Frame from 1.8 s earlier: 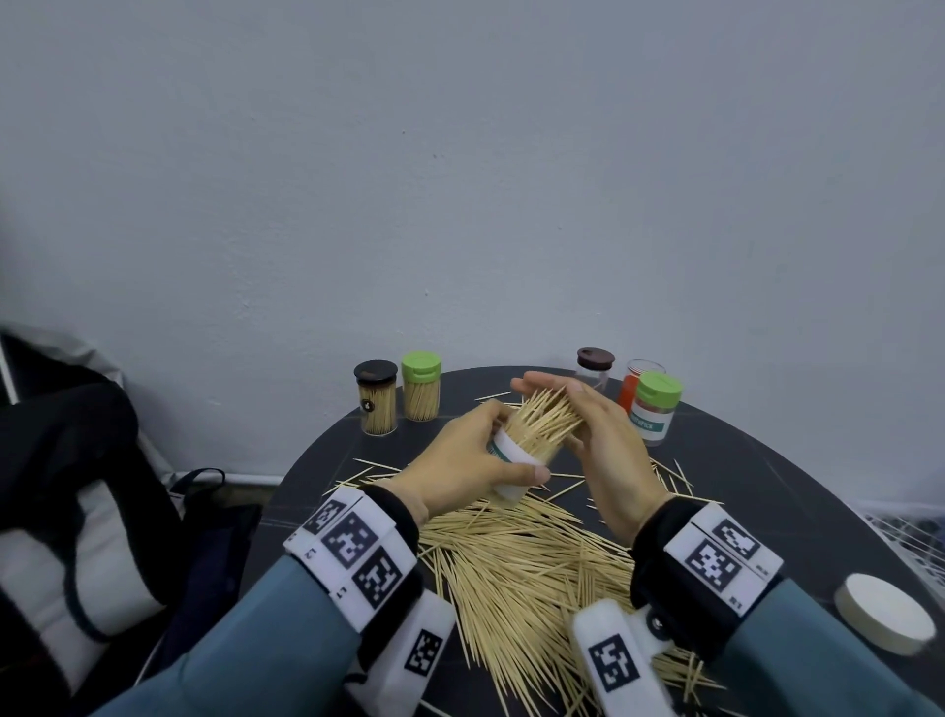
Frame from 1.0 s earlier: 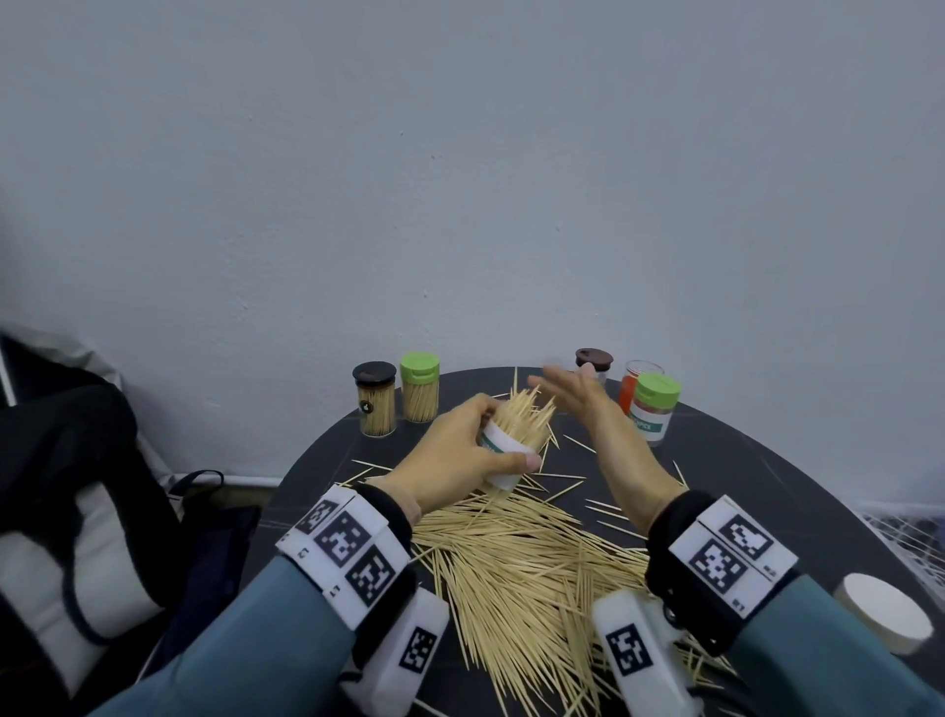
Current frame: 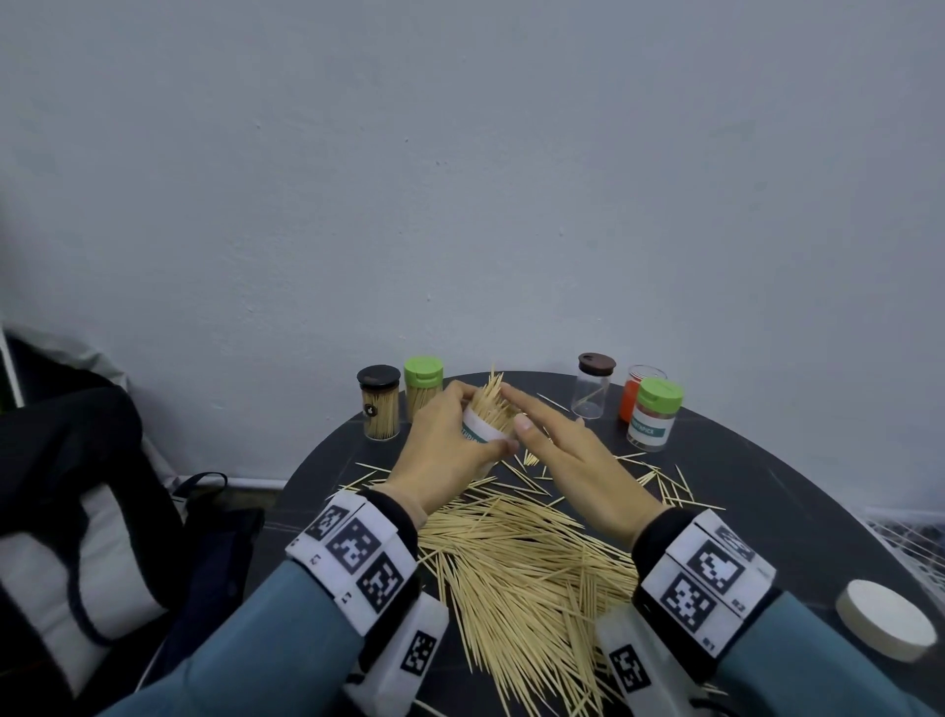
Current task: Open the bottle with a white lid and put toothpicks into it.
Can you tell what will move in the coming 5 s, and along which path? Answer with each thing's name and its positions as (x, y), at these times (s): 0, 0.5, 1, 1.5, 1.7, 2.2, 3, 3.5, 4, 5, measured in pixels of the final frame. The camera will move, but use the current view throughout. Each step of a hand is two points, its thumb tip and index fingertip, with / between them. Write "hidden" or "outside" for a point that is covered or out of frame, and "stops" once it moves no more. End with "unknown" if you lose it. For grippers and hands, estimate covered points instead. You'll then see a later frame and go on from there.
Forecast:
clear bottle with white and teal label: (483, 432) (487, 433) (485, 432) (510, 453) (497, 440) (486, 428) (584, 452) (652, 497) (639, 494) (522, 439)
white lid: (886, 618) (886, 618) (886, 618) (886, 618) (886, 618) (886, 618) (886, 618) (886, 618) (832, 579) (563, 421)
bunch of toothpicks: (492, 402) (497, 409) (498, 411) (529, 444) (512, 427) (496, 412) (589, 442) (662, 488) (649, 479) hidden
left hand: (519, 435)/(494, 394) (528, 440)/(502, 398) (527, 442)/(499, 397) (543, 484)/(529, 423) (530, 460)/(509, 409) (526, 439)/(500, 398) (599, 490)/(597, 424) (666, 544)/(678, 465) (654, 533)/(656, 448) (554, 462)/(543, 412)
right hand: (514, 413)/(493, 382) (515, 417)/(495, 379) (521, 411)/(501, 380) (535, 407)/(507, 377) (534, 409)/(507, 380) (515, 427)/(500, 384) (633, 438)/(609, 399) (828, 614)/(773, 543) (834, 597)/(789, 535) (559, 407)/(541, 389)

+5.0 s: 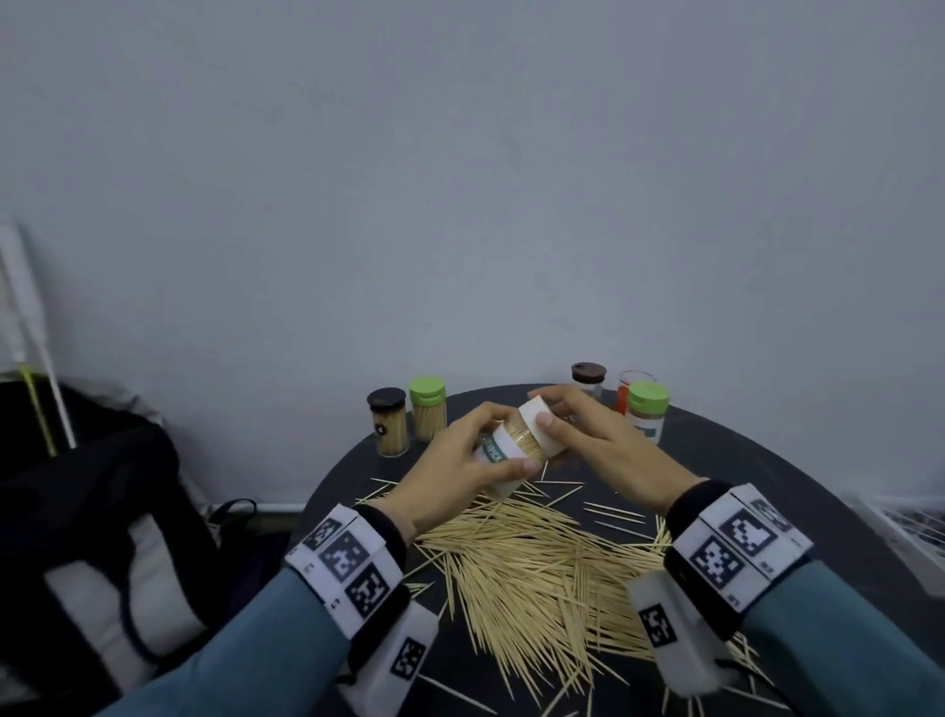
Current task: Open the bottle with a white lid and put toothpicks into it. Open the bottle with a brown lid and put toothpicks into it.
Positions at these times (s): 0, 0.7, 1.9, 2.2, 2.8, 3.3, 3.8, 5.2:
clear bottle with white and teal label: (509, 444) (502, 446) (506, 450) (493, 449) (359, 440) (354, 454) (359, 451) (362, 448)
white lid: (540, 424) (534, 429) (531, 435) (515, 437) (361, 407) (350, 424) (355, 421) (358, 421)
left hand: (537, 462)/(527, 419) (525, 463)/(521, 417) (533, 466)/(519, 419) (512, 472)/(499, 421) (373, 441)/(347, 408) (365, 454)/(336, 430) (371, 437)/(351, 425) (591, 387)/(583, 351)
right hand: (537, 413)/(523, 399) (528, 420)/(514, 405) (519, 422)/(514, 417) (509, 455)/(512, 418) (559, 535)/(549, 504) (565, 538)/(554, 507) (564, 537)/(555, 509) (679, 516)/(667, 487)

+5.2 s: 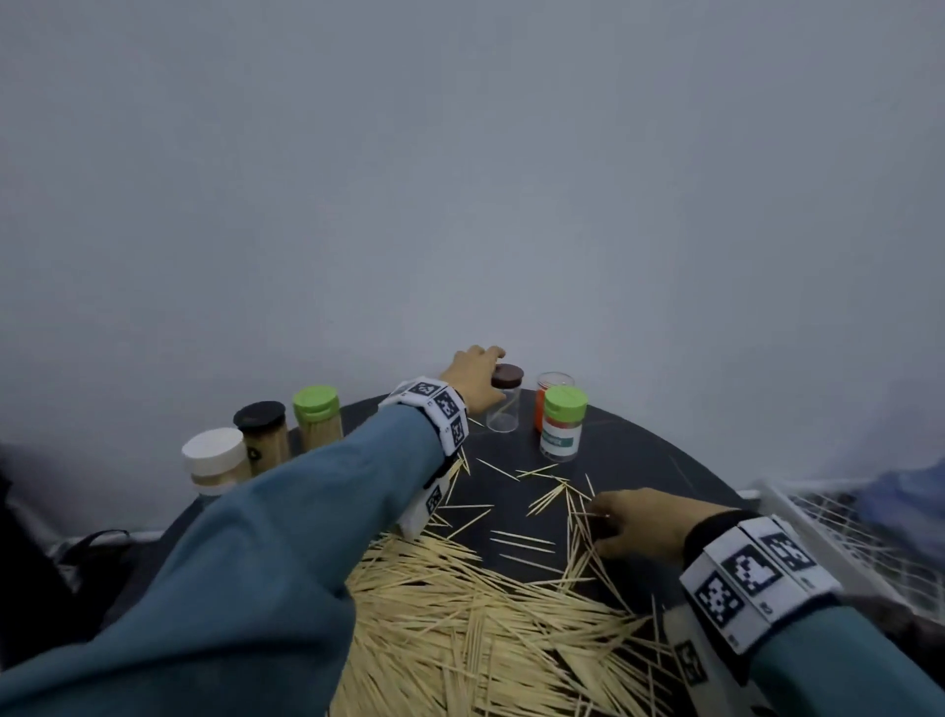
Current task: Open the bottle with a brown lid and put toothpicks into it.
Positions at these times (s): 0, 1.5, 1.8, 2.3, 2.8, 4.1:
clear unlabelled bottle: (503, 407) (474, 483) (477, 490) (479, 478) (479, 477) (492, 498)
brown lid: (506, 375) (507, 474) (508, 481) (513, 476) (516, 475) hidden
left hand: (506, 393)/(500, 352) (516, 513)/(498, 445) (513, 516)/(499, 443) (510, 493)/(496, 446) (510, 490)/(494, 445) (517, 499)/(508, 449)
right hand: (592, 542)/(582, 505) (556, 548)/(548, 517) (524, 435)/(497, 467) (487, 452)/(480, 447) (491, 454)/(475, 453) (577, 560)/(574, 513)

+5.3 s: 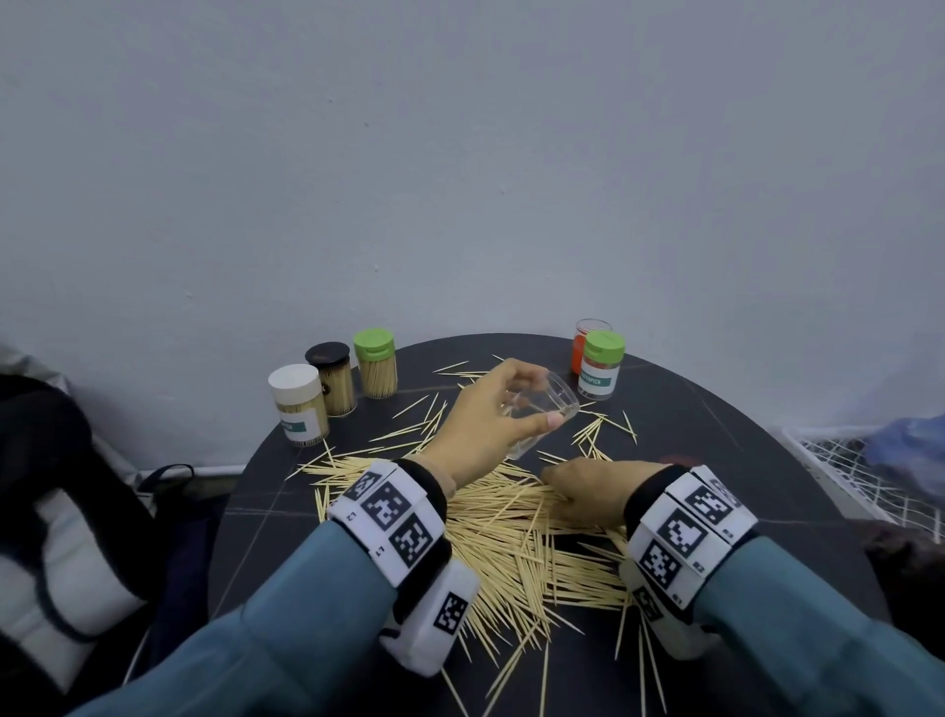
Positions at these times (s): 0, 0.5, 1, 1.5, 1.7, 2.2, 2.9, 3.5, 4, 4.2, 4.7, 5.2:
clear unlabelled bottle: (539, 409) (528, 400) (502, 373) (518, 410) (531, 422) (505, 407) (510, 408) (487, 386) (404, 382) (387, 387) (381, 389) (434, 388)
bunch of toothpicks: hidden hidden (546, 423) (600, 318) (604, 315) (556, 352) (519, 402) (485, 393) (403, 386) (385, 391) (378, 393) (430, 393)
left hand: (561, 410)/(550, 370) (551, 400)/(539, 362) (522, 372)/(502, 339) (542, 422)/(535, 378) (553, 435)/(548, 396) (542, 404)/(536, 364) (544, 409)/(539, 368) (511, 387)/(506, 349) (425, 384)/(420, 344) (409, 389)/(404, 349) (402, 392)/(399, 351) (453, 390)/(450, 349)
right hand: (548, 499)/(544, 482) (554, 472)/(555, 460) (549, 442)/(562, 456) (580, 318)/(575, 330) (581, 317)/(571, 326) (537, 359)/(520, 342) (547, 346)/(520, 368) (529, 383)/(522, 378) (449, 501)/(462, 444) (448, 485)/(457, 452) (472, 451)/(471, 449) (496, 450)/(483, 455)

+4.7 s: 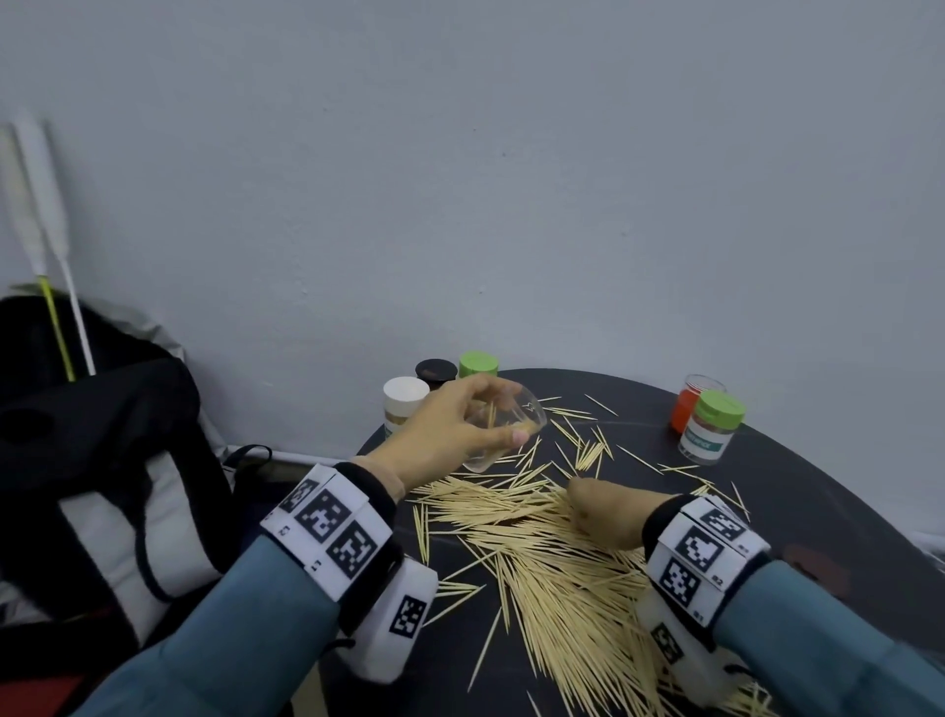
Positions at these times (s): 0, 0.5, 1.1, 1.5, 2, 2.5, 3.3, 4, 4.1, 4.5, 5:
clear unlabelled bottle: (505, 421) (556, 430) (598, 426) (612, 457) (632, 479) (625, 471) (618, 469) (620, 476) (621, 476) (618, 475) (586, 459)
bunch of toothpicks: (502, 426) (552, 434) (593, 430) (612, 459) hidden hidden hidden hidden hidden hidden hidden
bunch of toothpicks: hidden (601, 487) (655, 462) (721, 396) (679, 423) (655, 433) (637, 449) (632, 461) (637, 461) (635, 461) (603, 440)
left hand: (529, 429)/(527, 386) (580, 436)/(576, 391) (622, 431)/(614, 388) (642, 474)/(633, 430) (668, 476)/(657, 446) (661, 461)/(649, 433) (656, 455)/(643, 418) (658, 471)/(648, 434) (659, 469)/(647, 432) (654, 468)/(645, 430) (620, 449)/(609, 411)
right hand: (574, 498)/(568, 494) (600, 502)/(585, 505) (641, 437)/(635, 439) (721, 367)/(725, 361) (681, 393)/(672, 390) (662, 402)/(631, 400) (662, 410)/(637, 389) (648, 433)/(633, 375) (660, 418)/(645, 366) (651, 406)/(635, 368) (631, 501)/(627, 477)

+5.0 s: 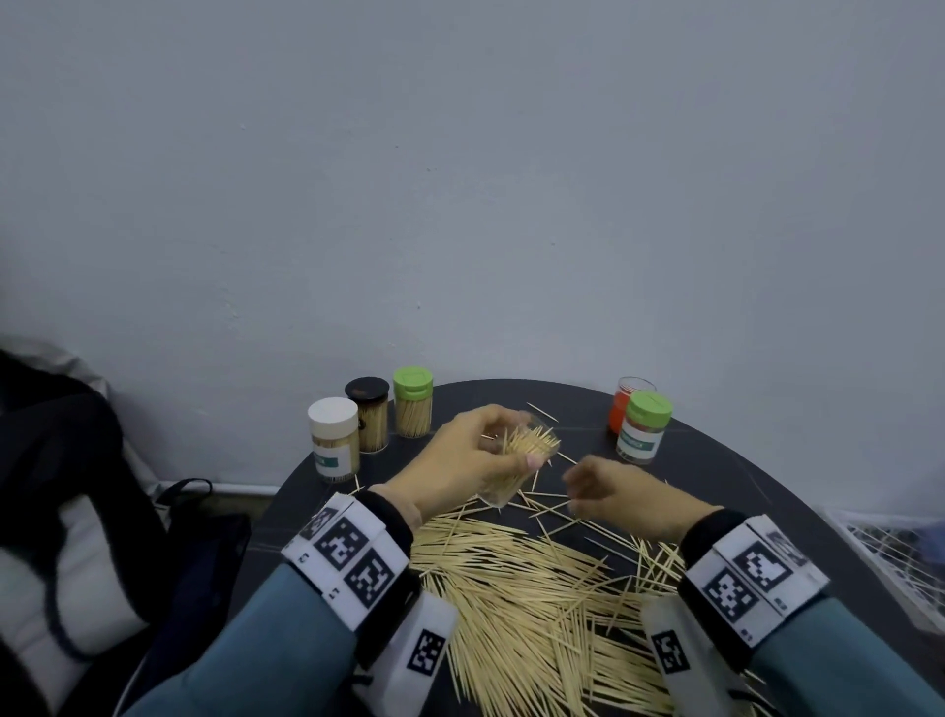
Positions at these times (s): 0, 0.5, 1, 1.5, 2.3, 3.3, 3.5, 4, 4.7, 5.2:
clear unlabelled bottle: (511, 469) (477, 462) (482, 464) (493, 463) (528, 476) (543, 481) (544, 481) (543, 475) (538, 469) (521, 442)
bunch of toothpicks: (527, 448) (491, 450) (500, 450) (509, 449) (541, 468) hidden hidden hidden hidden hidden
bunch of toothpicks: hidden hidden hidden (552, 518) (627, 388) (578, 438) (571, 446) (563, 446) (553, 444) (531, 438)
left hand: (542, 456)/(534, 419) (506, 456)/(499, 423) (513, 461)/(502, 430) (520, 457)/(513, 427) (559, 479)/(553, 439) (579, 468)/(570, 431) (578, 468)/(571, 429) (574, 462)/(568, 426) (569, 455)/(563, 420) (555, 463)/(550, 410)
right hand: (561, 508)/(559, 483) (511, 602)/(519, 529) (519, 561)/(516, 532) (543, 512)/(545, 529) (624, 363)/(625, 356) (594, 390)/(555, 407) (589, 401)/(557, 419) (580, 406)/(560, 385) (572, 407)/(541, 404) (553, 440)/(554, 434)

